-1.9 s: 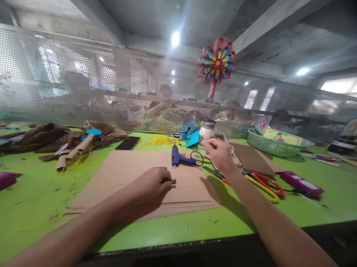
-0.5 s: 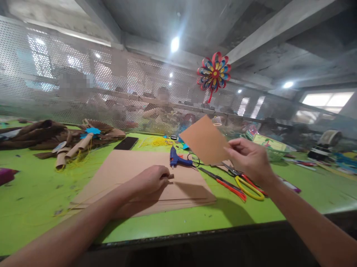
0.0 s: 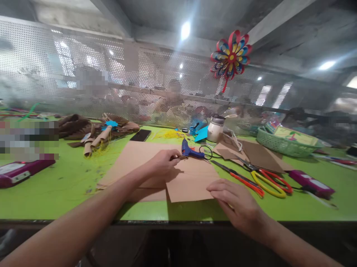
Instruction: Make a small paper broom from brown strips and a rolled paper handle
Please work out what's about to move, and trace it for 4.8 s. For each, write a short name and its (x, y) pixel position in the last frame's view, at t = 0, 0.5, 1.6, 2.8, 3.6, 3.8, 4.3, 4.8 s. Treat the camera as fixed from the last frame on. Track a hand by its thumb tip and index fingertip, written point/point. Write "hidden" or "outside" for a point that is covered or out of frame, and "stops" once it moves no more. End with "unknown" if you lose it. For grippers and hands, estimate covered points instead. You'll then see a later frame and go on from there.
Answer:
bundle of brown paper strips: (177, 157) (181, 165) (180, 169) (177, 164) (165, 168) stops
blue hot glue gun: (189, 152) (189, 152) (189, 151) (210, 145) (206, 153) stops
left hand: (180, 159)/(182, 160) (181, 167)/(185, 167) (182, 171)/(184, 172) (182, 164)/(182, 166) (177, 159)/(182, 163) stops
right hand: (219, 200)/(210, 200) (211, 184)/(203, 179) (204, 156)/(200, 157) (212, 148)/(206, 150) (206, 157)/(206, 165) stops

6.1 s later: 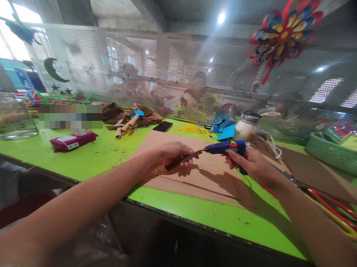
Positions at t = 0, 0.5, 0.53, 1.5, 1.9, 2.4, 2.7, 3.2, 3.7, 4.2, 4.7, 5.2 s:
bundle of brown paper strips: (182, 160) (182, 159) (182, 159) (182, 161) (182, 161) (183, 161) (182, 161) (191, 153) (194, 155) (193, 155) (193, 156) (191, 158)
left hand: (195, 154)/(199, 159) (194, 153)/(199, 159) (194, 153)/(198, 159) (196, 155)/(199, 160) (196, 155)/(199, 161) (197, 156)/(200, 161) (196, 155)/(200, 161) (198, 155)/(195, 158) (196, 156)/(196, 159) (194, 156)/(195, 158) (196, 157)/(196, 159) (201, 159)/(192, 164)
right hand: (229, 153)/(229, 164) (233, 152)/(233, 165) (234, 152)/(234, 165) (235, 152)/(232, 163) (236, 151)/(231, 162) (233, 151)/(229, 160) (233, 151)/(230, 163) (236, 150)/(232, 159) (231, 155)/(229, 163) stops

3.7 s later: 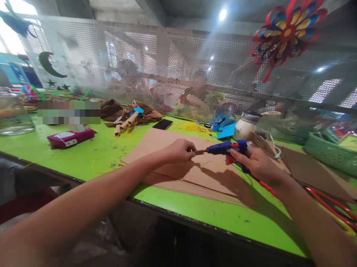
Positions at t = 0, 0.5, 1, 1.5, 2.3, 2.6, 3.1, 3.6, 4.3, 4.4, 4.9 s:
right hand: (232, 153)/(229, 161) (232, 154)/(230, 162) (232, 153)/(232, 163) (232, 154)/(234, 165) (231, 153)/(234, 165) (235, 155)/(237, 165) (234, 153)/(235, 164) (234, 151)/(233, 164) stops

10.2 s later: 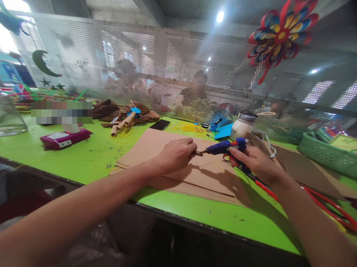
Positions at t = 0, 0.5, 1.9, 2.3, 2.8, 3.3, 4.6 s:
bundle of brown paper strips: (197, 154) (197, 151) (197, 145) (198, 146) (197, 147) (195, 146) (194, 156)
blue hot glue gun: (230, 148) (233, 147) (237, 145) (235, 146) (232, 147) (240, 141) (273, 111)
left hand: (194, 154)/(193, 153) (194, 151)/(192, 152) (196, 148)/(195, 147) (196, 147)/(195, 147) (195, 148)/(194, 148) (194, 148)/(192, 149) (196, 159)/(193, 161)
right hand: (231, 151)/(235, 164) (234, 148)/(234, 161) (239, 143)/(232, 151) (236, 145)/(230, 154) (233, 146)/(229, 157) (239, 141)/(233, 146) (265, 117)/(270, 115)

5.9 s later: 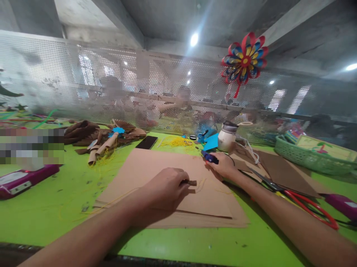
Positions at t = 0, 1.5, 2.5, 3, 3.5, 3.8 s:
bundle of brown paper strips: (189, 182) (189, 181) (180, 185) (177, 187) (177, 184) (177, 183)
small tan paper square: (202, 197) (202, 197) (195, 195) (193, 194) stops
blue hot glue gun: (211, 158) (213, 166) stops
left hand: (191, 185)/(188, 190) (190, 183)/(189, 183) (179, 188)/(179, 188) (174, 190)/(176, 190) (176, 188)/(176, 188) (176, 188)/(176, 188)
right hand: (209, 162)/(208, 156) (206, 180)/(203, 181) (197, 215)/(198, 219) (191, 215)/(198, 218) (193, 212)/(195, 216) (194, 210)/(197, 215)

